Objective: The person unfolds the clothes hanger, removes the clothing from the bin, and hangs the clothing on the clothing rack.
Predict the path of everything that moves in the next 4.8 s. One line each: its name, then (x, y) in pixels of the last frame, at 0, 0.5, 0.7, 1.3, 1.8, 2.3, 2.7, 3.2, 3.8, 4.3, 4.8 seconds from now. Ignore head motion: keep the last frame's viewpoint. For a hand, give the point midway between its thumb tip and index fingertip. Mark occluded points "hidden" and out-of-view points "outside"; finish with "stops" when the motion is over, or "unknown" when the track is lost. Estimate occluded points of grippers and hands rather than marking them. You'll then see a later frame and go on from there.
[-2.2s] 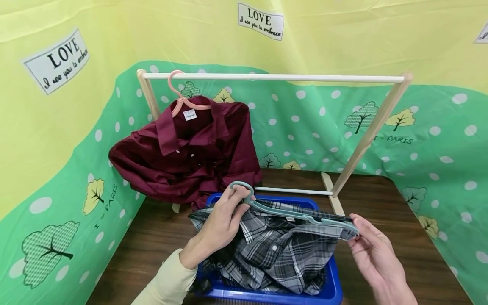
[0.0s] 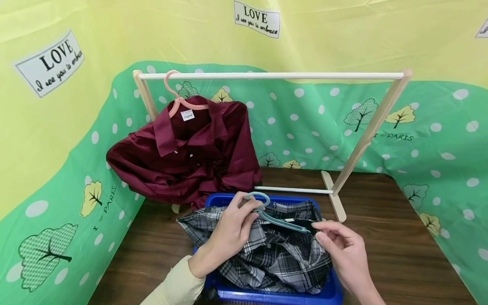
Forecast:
blue-gray folding hanger: (264, 215) (260, 214) (260, 215) (264, 217) (269, 216) (274, 209) (275, 212) (274, 208) (275, 209) (278, 205) (277, 204)
left hand: (268, 209) (266, 209) (265, 212) (269, 213) (274, 216) (261, 210) (256, 219) (256, 221) (256, 220) (248, 214) (249, 215)
right hand: (324, 232) (307, 248) (334, 227) (310, 227) (295, 225) (309, 226) (314, 225) (326, 216) (310, 224) (317, 220) (320, 220)

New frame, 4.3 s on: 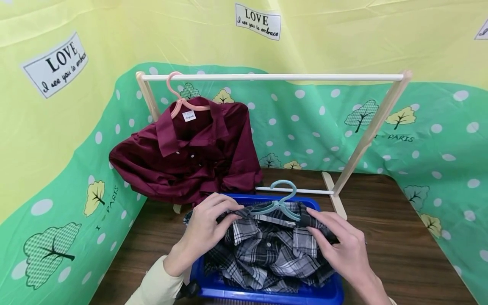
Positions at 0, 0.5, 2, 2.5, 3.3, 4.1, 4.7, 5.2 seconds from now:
blue-gray folding hanger: (279, 205) (278, 204) (276, 195) (292, 184) (328, 148) (340, 97) stops
black and gray plaid shirt: (269, 248) (269, 248) (269, 245) (277, 239) (298, 215) (311, 181) stops
left hand: (249, 214) (249, 215) (245, 209) (221, 201) (208, 228) (209, 230) (204, 229) (212, 224)
right hand: (318, 219) (320, 220) (330, 222) (347, 215) (385, 184) (397, 127) (399, 129) (425, 149)

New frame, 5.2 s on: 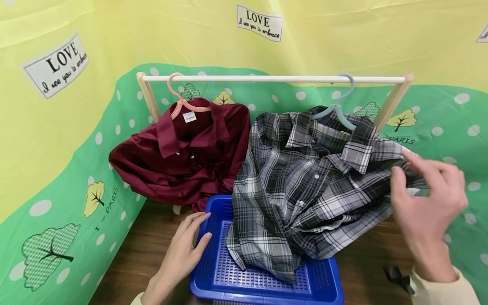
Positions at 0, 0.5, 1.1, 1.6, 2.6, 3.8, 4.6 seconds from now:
black and gray plaid shirt: (311, 185) (311, 185) (310, 185) (312, 184) (314, 169) (310, 171) (318, 168)
left hand: (217, 226) (240, 233) (242, 225) (243, 216) (255, 176) (220, 230) (213, 229)
right hand: (413, 156) (335, 235) (324, 224) (334, 211) (329, 197) (297, 213) (309, 182)

